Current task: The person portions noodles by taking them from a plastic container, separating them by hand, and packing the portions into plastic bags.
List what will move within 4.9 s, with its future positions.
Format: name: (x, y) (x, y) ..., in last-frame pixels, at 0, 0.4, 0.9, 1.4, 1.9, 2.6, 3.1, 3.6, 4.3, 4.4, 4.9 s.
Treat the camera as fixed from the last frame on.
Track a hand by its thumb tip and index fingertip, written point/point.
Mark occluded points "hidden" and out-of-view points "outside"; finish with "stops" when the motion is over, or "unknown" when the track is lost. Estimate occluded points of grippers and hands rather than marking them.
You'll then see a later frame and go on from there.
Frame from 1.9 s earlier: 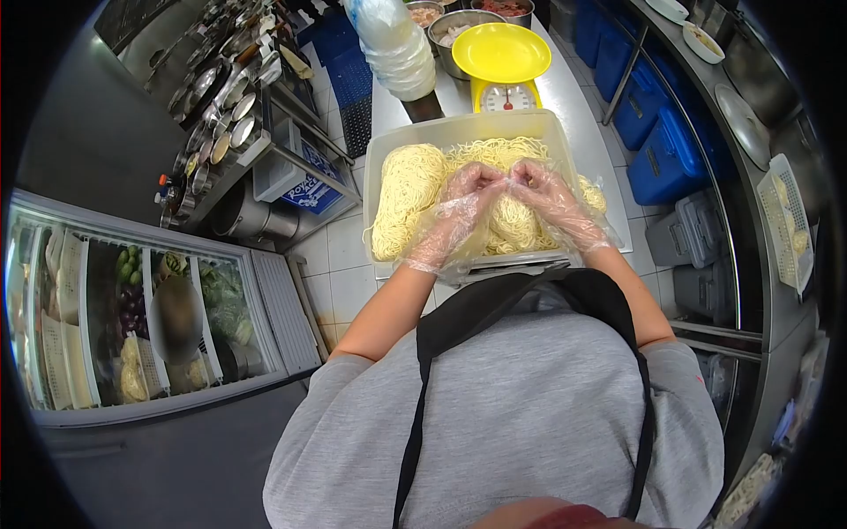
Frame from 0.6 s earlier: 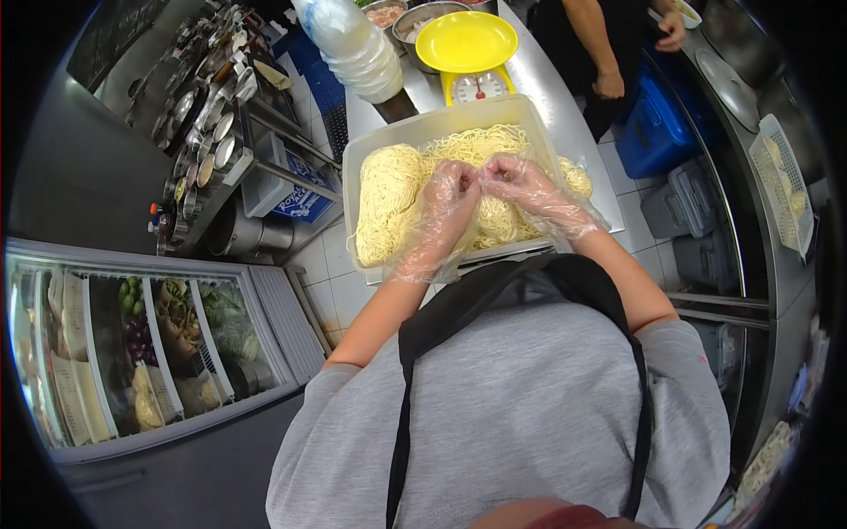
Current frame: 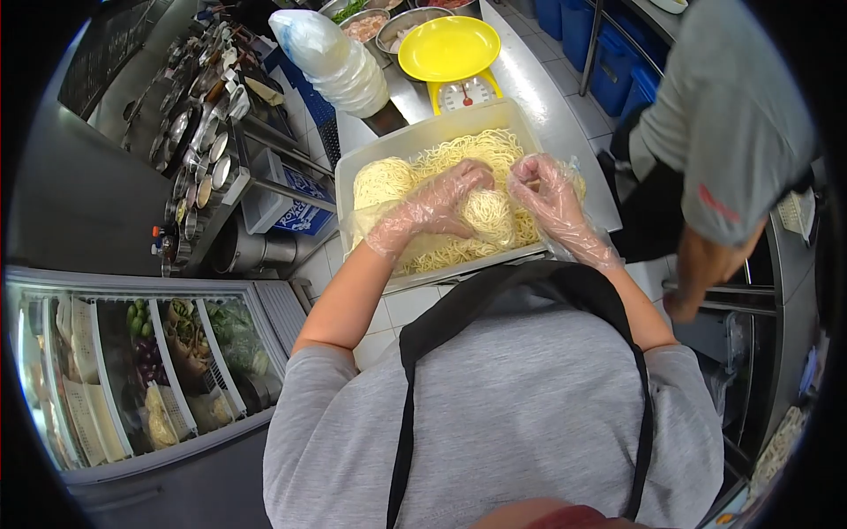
knotted clear bag of noodles: (487, 214) (448, 113) (457, 48) (456, 48) (461, 44) (554, 129) stops
clear plastic bag of noodles: (574, 183) (574, 183) (574, 183) (574, 183) (574, 183) (574, 183) (574, 183) (574, 183) (577, 163) (560, 162) (497, 178)
left hand: (471, 232)/(490, 186) (447, 131)/(418, 91) (446, 42)/(413, 23) (452, 58)/(411, 11) (463, 58)/(423, 8) (519, 112)/(478, 45) (365, 218)/(339, 192) (374, 221)/(346, 198) (495, 200)/(480, 165) (515, 182)/(499, 143) (483, 173)/(477, 165)
right hand: (514, 187)/(519, 175) (529, 177)/(536, 169) (521, 181)/(526, 177) (519, 182)/(525, 180) (520, 182)/(527, 178) (549, 130)/(562, 105) (562, 206)/(565, 167) (574, 186)/(563, 151) (593, 187)/(577, 150) (580, 187)/(563, 148) (516, 192)/(494, 160)

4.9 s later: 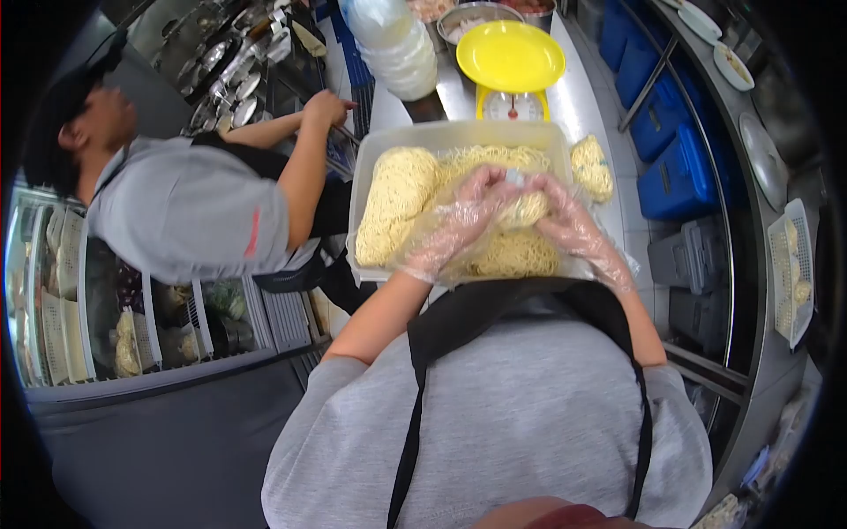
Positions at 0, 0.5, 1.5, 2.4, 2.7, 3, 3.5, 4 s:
clear plastic bag of noodles: (523, 206) (510, 220) (506, 216) (534, 212) (506, 226) (509, 228) (512, 230) (504, 233)
left hand: (510, 195)/(506, 185) (500, 195)/(501, 189) (464, 160)/(477, 161) (516, 201)/(519, 183) (500, 205)/(501, 191) (497, 204)/(500, 196) (512, 202)/(501, 194) (497, 196)/(495, 188)
right hand: (538, 226)/(526, 188) (511, 200)/(519, 201) (521, 196)/(522, 188) (551, 174)/(548, 163) (512, 201)/(511, 193) (509, 201)/(511, 194) (510, 201)/(517, 196) (503, 209)/(512, 208)

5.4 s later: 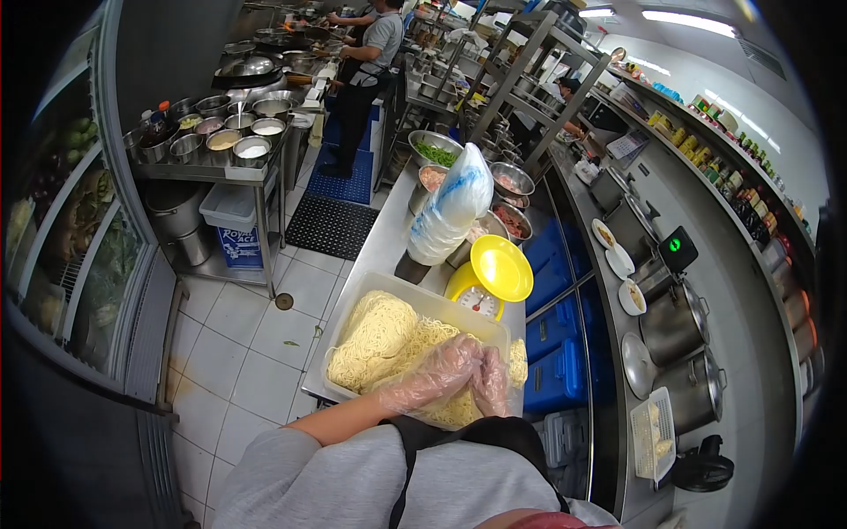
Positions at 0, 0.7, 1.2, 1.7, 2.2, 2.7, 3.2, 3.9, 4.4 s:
clear plastic bag of noodles: hidden (463, 378) (473, 382) (472, 379) (494, 355) (496, 378) (494, 366) (481, 340) (482, 335)
left hand: (472, 360)/(474, 352) (491, 364)/(497, 346) (461, 396)/(466, 363) (468, 379)/(462, 366) (494, 328)/(490, 318) (503, 365)/(501, 367) (513, 340)/(505, 339) (468, 312)/(474, 312) (484, 300)/(506, 287)
right hand: (474, 360)/(475, 358) (464, 383)/(471, 377) (491, 371)/(494, 368) (495, 355)/(490, 346) (529, 329)/(532, 329) (513, 361)/(497, 356) (513, 346)/(508, 347) (552, 328)/(551, 320) (483, 387)/(481, 367)

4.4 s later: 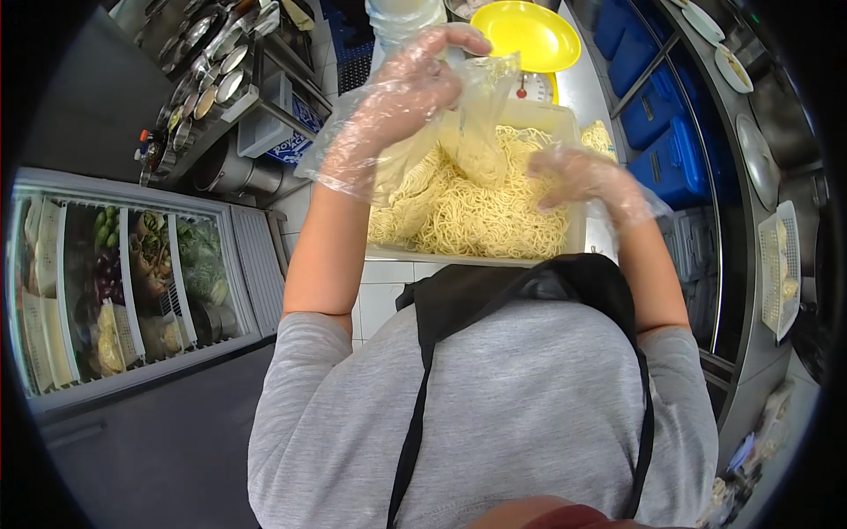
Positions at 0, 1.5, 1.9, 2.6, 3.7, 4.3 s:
clear plastic bag of noodles: (478, 136) (429, 96) (437, 107) (461, 118) (439, 120) (404, 124)
left hand: (456, 85)/(482, 53) (396, 30)/outside (402, 47)/(431, 10) (450, 62)/(480, 23) (427, 39)/(452, 7) (377, 50)/outside
right hand: (548, 200)/(539, 172) (459, 206)/(458, 163) (494, 165)/(475, 135) (547, 212)/(527, 179) (475, 166)/(487, 139) (474, 152)/(440, 130)

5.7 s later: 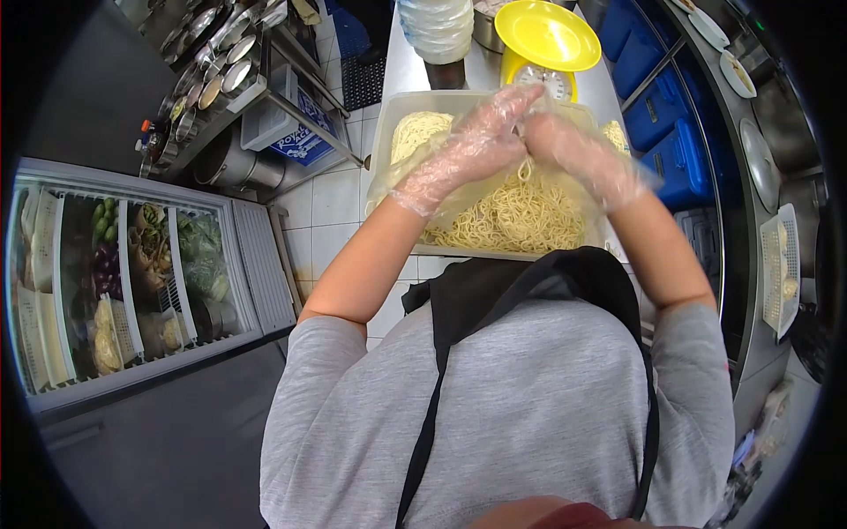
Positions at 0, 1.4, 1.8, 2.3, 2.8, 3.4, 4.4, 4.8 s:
clear plastic bag of noodles: (510, 165) (520, 130) (537, 102) (532, 134) (532, 125) (533, 137) (580, 34) (579, 33)
small bunch of yellow noodle strands: (525, 168) (611, 29) (547, 78) (536, 83) (533, 80) (561, 87) hidden hidden
left hand: (514, 145)/(534, 87) (502, 100)/(504, 53) (534, 39)/outside (519, 106)/(515, 66) (527, 85)/(518, 40) (520, 112)/(517, 61) outside outside
right hand: (519, 129)/(510, 114) (600, 5)/outside (558, 142)/(564, 91) (563, 77)/(551, 56) (555, 121)/(555, 81) (552, 57)/(558, 48) (535, 199)/(535, 166) (532, 198)/(532, 166)

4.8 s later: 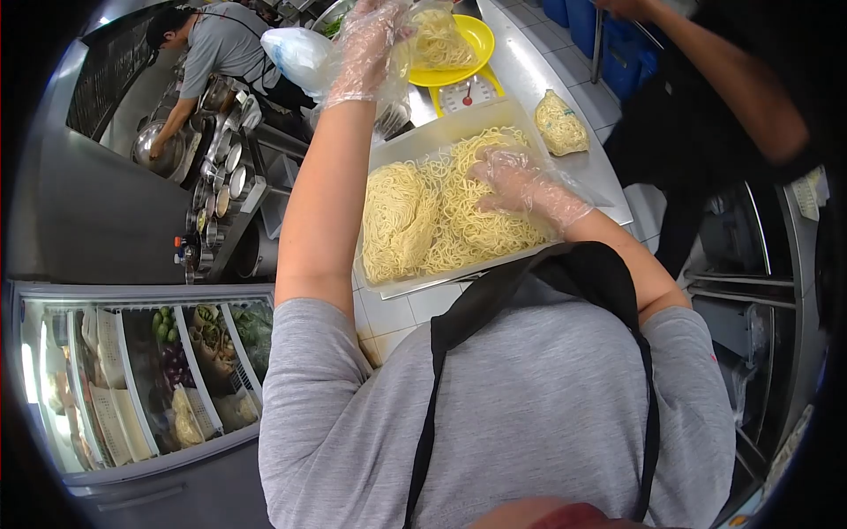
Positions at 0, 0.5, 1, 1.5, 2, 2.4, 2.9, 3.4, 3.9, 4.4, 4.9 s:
clear plastic bag of noodles: (439, 40) (434, 45) (393, 136) (431, 185) (411, 186) (404, 177) (405, 202) (448, 186) (430, 170) (418, 176) hidden
handful of yellow noodles: hidden (444, 191) (436, 148) (332, 90) (361, 163) (396, 158) hidden hidden hidden hidden hidden
left hand: (398, 11)/outside (389, 14)/outside (360, 92)/(362, 54) (406, 188)/(401, 130) (383, 175)/(369, 133) (382, 187)/(367, 145) (397, 188)/(363, 152) (441, 184)/(440, 159) (413, 163)/(406, 126) (379, 161)/(374, 125) unknown
right hand: (484, 205)/(475, 176) (452, 200)/(447, 187) (460, 146)/(442, 130) (318, 64)/(314, 51) (379, 178)/(344, 141) (433, 141)/(396, 125) (386, 203)/(327, 169) (422, 95)/(405, 91) outside (426, 132)/(417, 117) unknown

